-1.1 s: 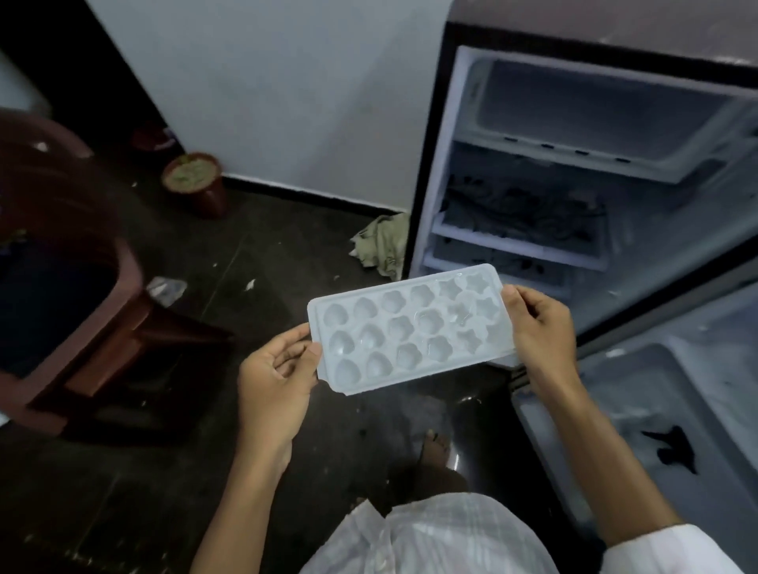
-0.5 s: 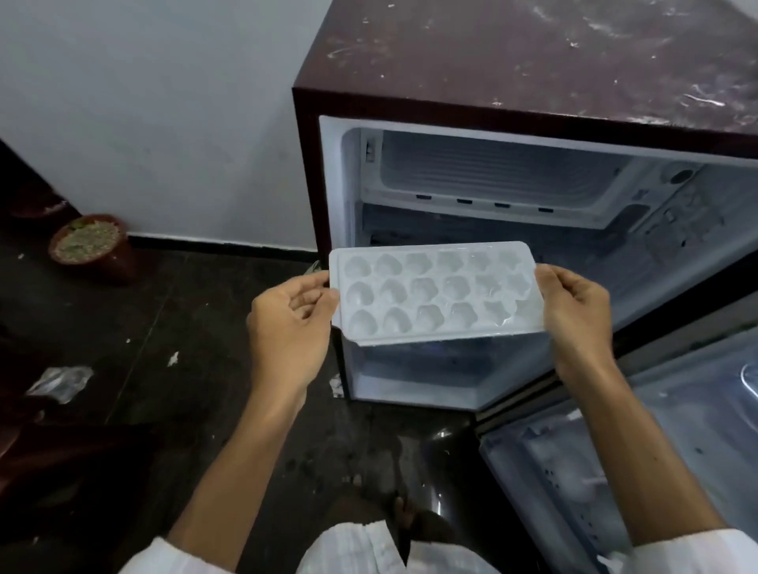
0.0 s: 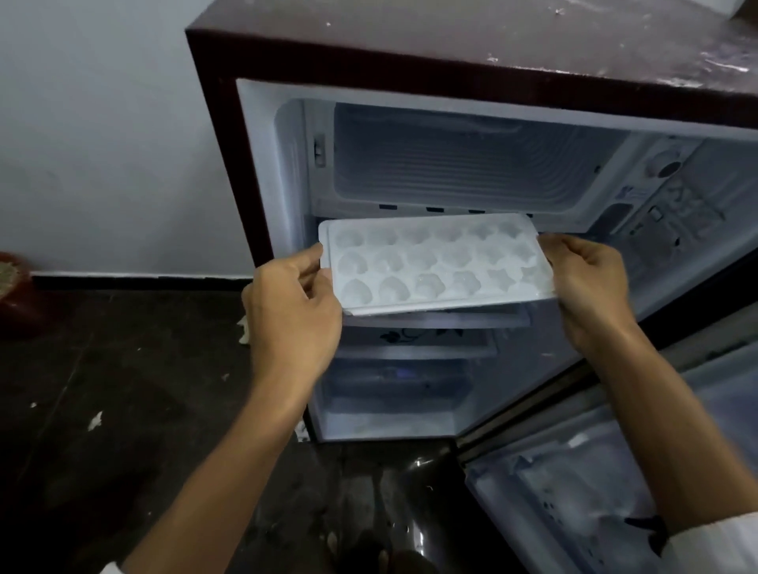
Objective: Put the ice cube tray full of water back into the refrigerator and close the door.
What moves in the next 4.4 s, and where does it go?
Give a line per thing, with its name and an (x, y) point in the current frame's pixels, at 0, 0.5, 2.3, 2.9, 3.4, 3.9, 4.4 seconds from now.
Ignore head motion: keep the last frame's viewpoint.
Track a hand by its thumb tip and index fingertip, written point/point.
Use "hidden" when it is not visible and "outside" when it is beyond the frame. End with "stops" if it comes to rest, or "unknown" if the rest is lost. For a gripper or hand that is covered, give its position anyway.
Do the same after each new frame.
white ice cube tray: (436, 263) (448, 228) (453, 159) (486, 182) stops
maroon refrigerator door: (628, 485) (628, 485) (628, 485) (628, 485) (628, 485) (628, 485) (632, 372)
left hand: (321, 266)/(312, 235) (336, 225)/(336, 196) (375, 150)/(374, 151) (495, 408)/(474, 355) outside outside outside
right hand: (538, 236)/(522, 238) (542, 214)/(527, 215) (532, 159)/(517, 178) (488, 399)/(515, 342) outside outside outside

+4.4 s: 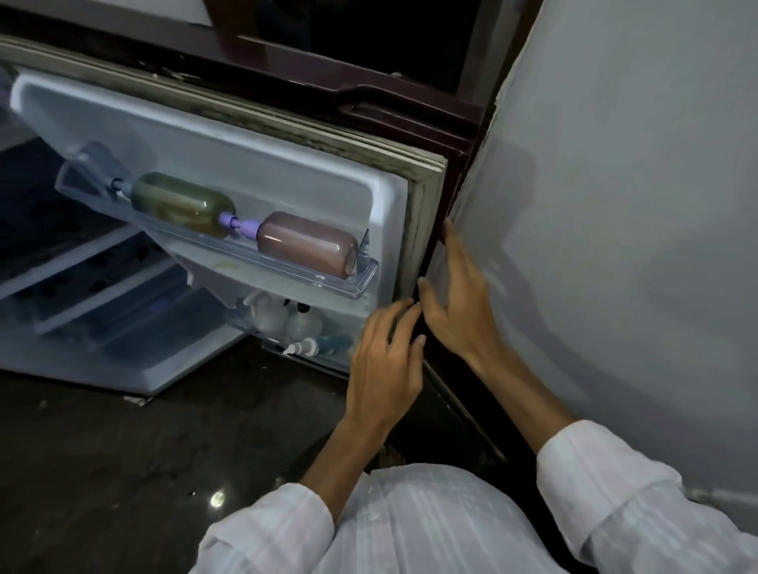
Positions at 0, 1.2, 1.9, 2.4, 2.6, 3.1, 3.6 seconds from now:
maroon refrigerator door: (267, 207) (228, 262) (107, 307) (58, 274) (56, 257) (66, 221) (64, 195)
left hand: (416, 337)/(415, 305) (373, 406)/(340, 366) (220, 458)/(179, 443) (47, 513)/(27, 500) outside outside outside
right hand: (424, 277)/(449, 223) (358, 314)/(347, 293) (188, 452)/(168, 411) outside outside outside outside

